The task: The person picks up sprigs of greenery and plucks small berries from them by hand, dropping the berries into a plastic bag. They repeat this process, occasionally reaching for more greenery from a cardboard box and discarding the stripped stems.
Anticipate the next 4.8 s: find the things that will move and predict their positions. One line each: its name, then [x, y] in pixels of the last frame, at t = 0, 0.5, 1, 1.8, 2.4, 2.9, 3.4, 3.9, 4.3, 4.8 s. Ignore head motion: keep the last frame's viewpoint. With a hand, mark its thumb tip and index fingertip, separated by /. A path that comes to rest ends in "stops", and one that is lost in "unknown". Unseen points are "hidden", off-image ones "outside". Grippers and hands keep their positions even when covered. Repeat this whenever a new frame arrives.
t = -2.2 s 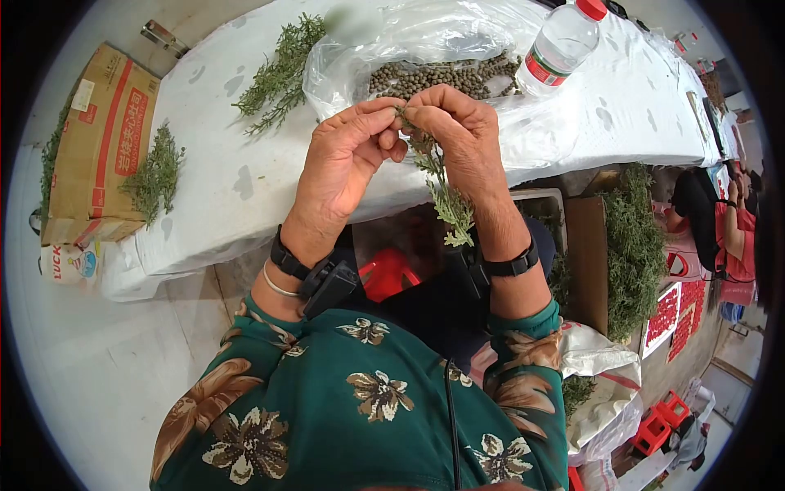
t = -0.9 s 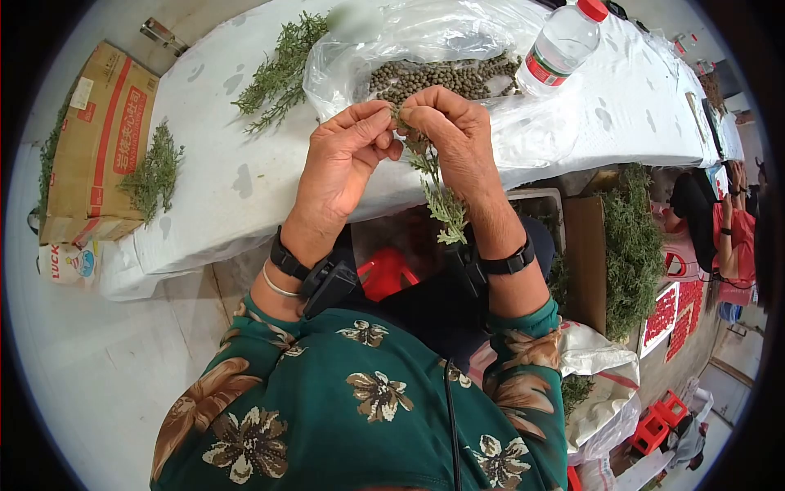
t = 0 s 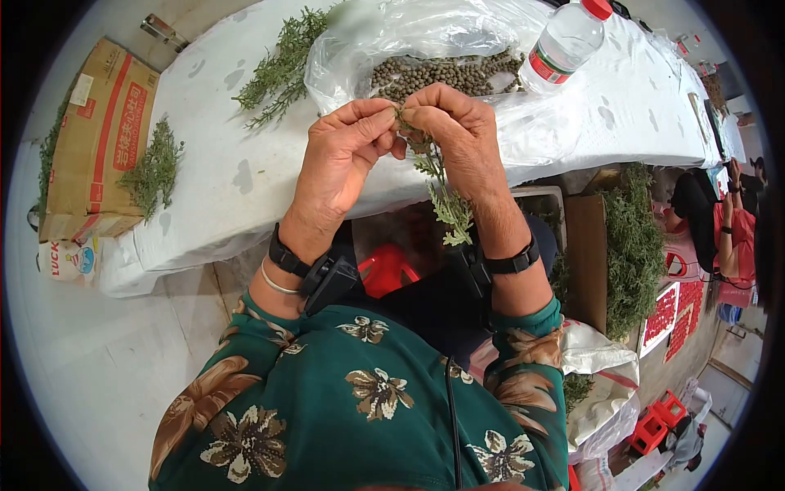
green leafy sprig: [440, 183] [434, 184] [437, 173] [437, 179] [406, 159] [122, 149] hidden hidden hidden hidden
small bunch of green sprigs: [155, 169] [155, 169] [155, 169] [155, 169] [155, 169] [155, 169] [148, 167] [145, 159] [125, 153] hidden
left hand: [381, 113]/[392, 105] [385, 117]/[395, 111] [380, 111]/[392, 99] [380, 114]/[390, 105] [377, 124]/[372, 99] [128, 158]/[125, 152] [170, 179]/[137, 159] [156, 177]/[144, 165] [123, 176]/[121, 157] unknown
right hand: [414, 113]/[406, 116] [411, 118]/[405, 121] [414, 107]/[405, 105] [411, 114]/[405, 117] [405, 88]/[398, 88] [308, 72]/[307, 51] [312, 90]/[307, 84] [331, 106]/[328, 101] [332, 109]/[329, 103] [321, 96]/[322, 93]

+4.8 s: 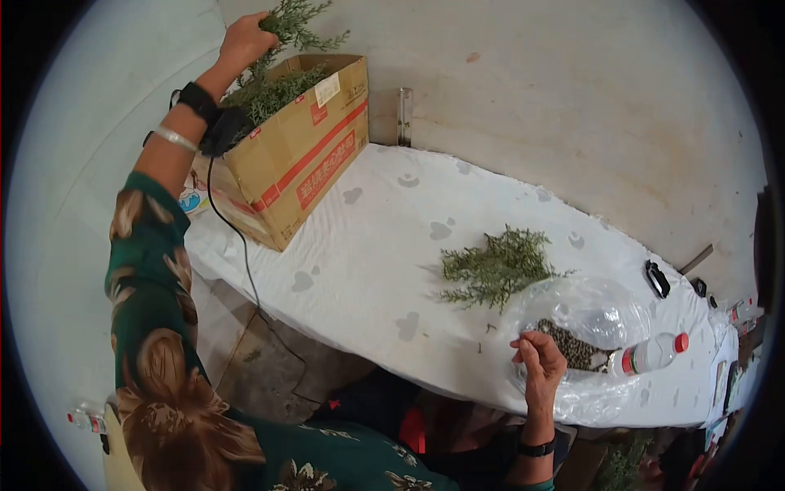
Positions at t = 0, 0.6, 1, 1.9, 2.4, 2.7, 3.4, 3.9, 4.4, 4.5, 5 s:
green leafy sprig: hidden hidden hidden [528, 254] [533, 207] [517, 235] [479, 209] [478, 238] [477, 256] [481, 270] [528, 354]
large tangled bunch of green sprigs: [497, 268] [497, 268] [497, 268] [497, 268] [496, 276] [495, 281] [505, 295] [515, 290] stops
left hand: [275, 42]/[266, 18] [305, 79]/[308, 74] [317, 17]/[311, 13] [518, 251]/[527, 248] [516, 218]/[512, 208] [497, 225]/[499, 215] [465, 221]/[473, 201] [467, 256]/[470, 233] [458, 289]/[459, 257] [459, 296]/[459, 262] [498, 376]/[509, 333]
right hand: [525, 342]/[524, 337] [539, 339]/[537, 335] [552, 349]/[552, 342] [553, 358]/[552, 353] [548, 353]/[547, 347] [545, 346]/[543, 340] [536, 346]/[534, 340] [478, 330]/[491, 308] [445, 325]/[446, 306] [448, 332]/[450, 314] [510, 343]/[511, 324]

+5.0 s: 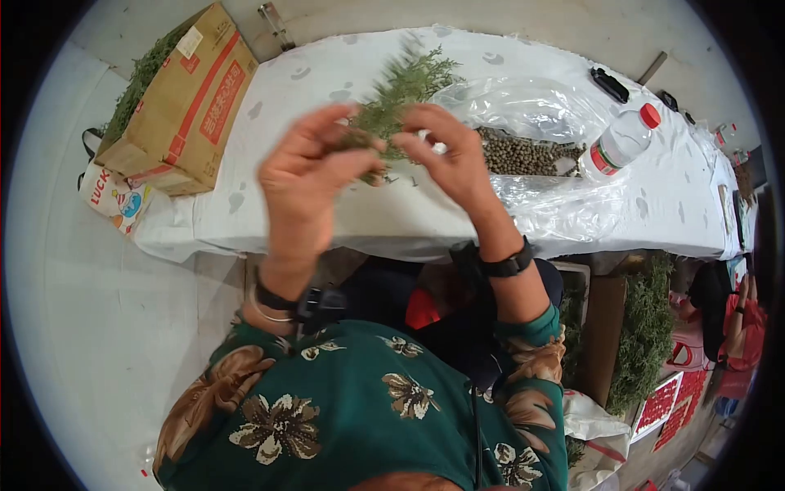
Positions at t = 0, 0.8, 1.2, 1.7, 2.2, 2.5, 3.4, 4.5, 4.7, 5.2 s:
green leafy sprig: [378, 117] [511, 161] [513, 168] [513, 197] [514, 164] [513, 185] [562, 159] [534, 189] [529, 185] [526, 181]
left hand: [348, 152]/[340, 104] [487, 189]/[490, 162] [488, 178]/[490, 154] [491, 130]/[495, 118] [502, 141]/[506, 134] [510, 147]/[512, 140] [470, 162]/[468, 157] [496, 131]/[509, 127] [495, 129]/[508, 128] [489, 123]/[500, 130]
right hand: [405, 143]/[400, 125] [547, 145]/[537, 133] [547, 143]/[531, 136] [537, 142]/[520, 142] [516, 156]/[522, 146] [523, 162]/[517, 153] [552, 152]/[554, 145] [536, 147]/[531, 142] [534, 145]/[529, 140] [528, 140]/[524, 137]

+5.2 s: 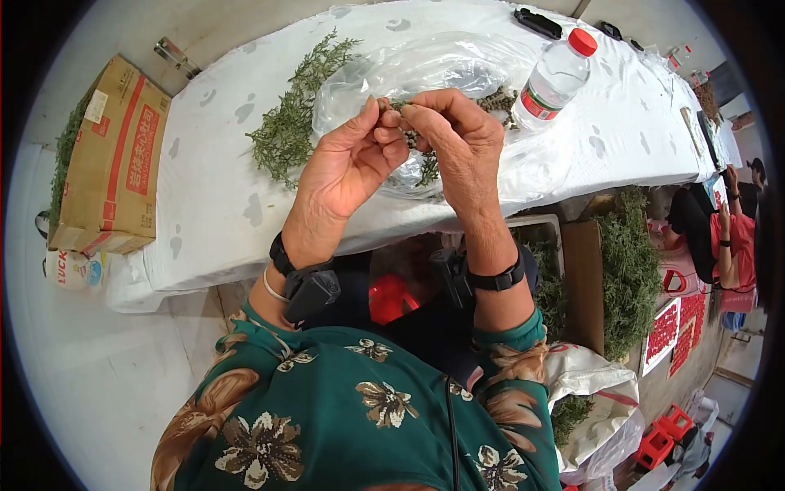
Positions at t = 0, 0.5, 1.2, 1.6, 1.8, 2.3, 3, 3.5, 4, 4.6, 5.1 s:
green leafy sprig: [427, 157] [424, 158] [414, 144] [402, 132] [403, 133] [403, 130] [401, 122] [402, 123] [401, 124] [400, 133] [398, 132]
right hand: [414, 109]/[410, 106] [413, 113]/[408, 110] [409, 115]/[404, 114] [407, 116]/[402, 113] stops

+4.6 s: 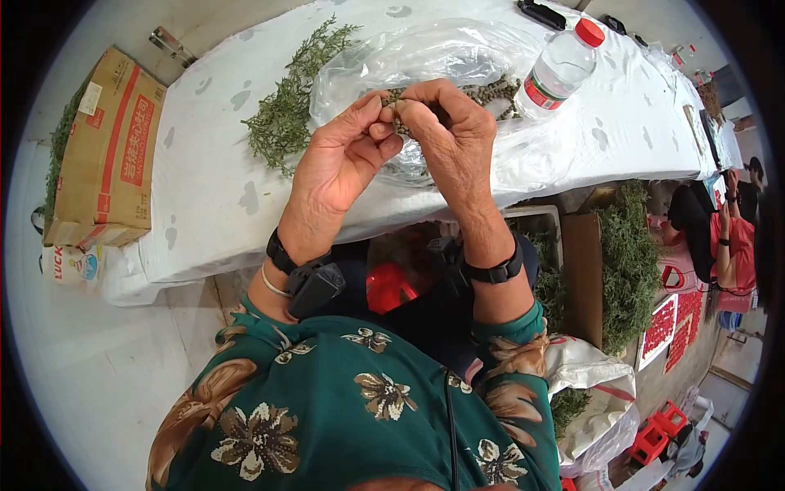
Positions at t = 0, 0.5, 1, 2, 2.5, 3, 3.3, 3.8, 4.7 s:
green leafy sprig: [401, 118] [400, 118] [400, 115] [397, 114] [398, 114] [396, 114] [395, 115] [394, 119] [404, 137]
right hand: [411, 106]/[406, 103] [408, 106]/[404, 105] [408, 108]/[406, 107] [407, 111]/[401, 109] [406, 113]/[401, 109] [404, 114]/[399, 110] [401, 116]/[401, 115] [400, 120]/[399, 118] [393, 113]/[390, 105]

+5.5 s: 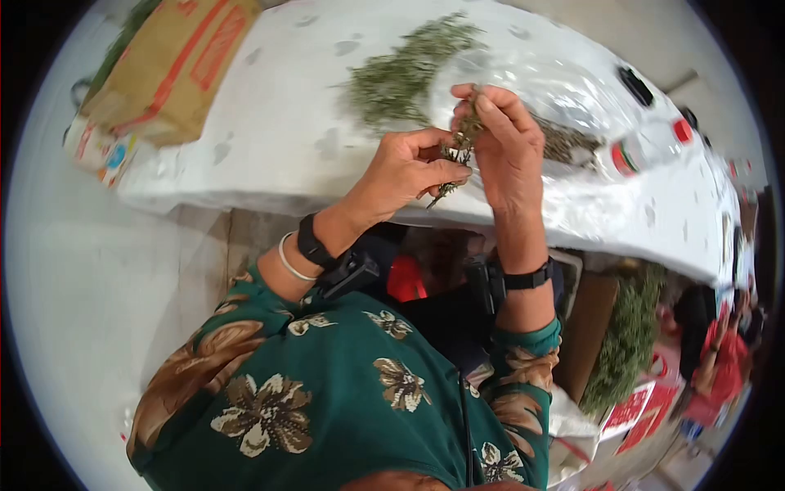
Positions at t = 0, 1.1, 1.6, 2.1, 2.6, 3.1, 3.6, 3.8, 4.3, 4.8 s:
green leafy sprig: [460, 147] [236, 96] stops
green leafy sprig: hidden hidden [423, 119] [447, 97] [476, 116] [512, 170] [524, 184] [523, 173] [523, 207] [518, 180]
left hand: [453, 167]/[460, 147] [377, 101]/[359, 60] [370, 103]/[355, 67] [349, 87]/[334, 49] [477, 98]/[485, 95] [523, 149]/[530, 147] [533, 163]/[539, 158] [527, 144]/[527, 126] [538, 141]/[541, 137] [528, 132]/[527, 125]
right hand: [486, 102]/[478, 87] [482, 133]/[475, 120] [432, 135]/[434, 120] [458, 121]/[456, 130] [483, 163]/[479, 161] [560, 143]/[553, 128] [563, 146]/[558, 133] [558, 149]/[555, 138] [548, 154]/[543, 147] [543, 144]/[537, 138]

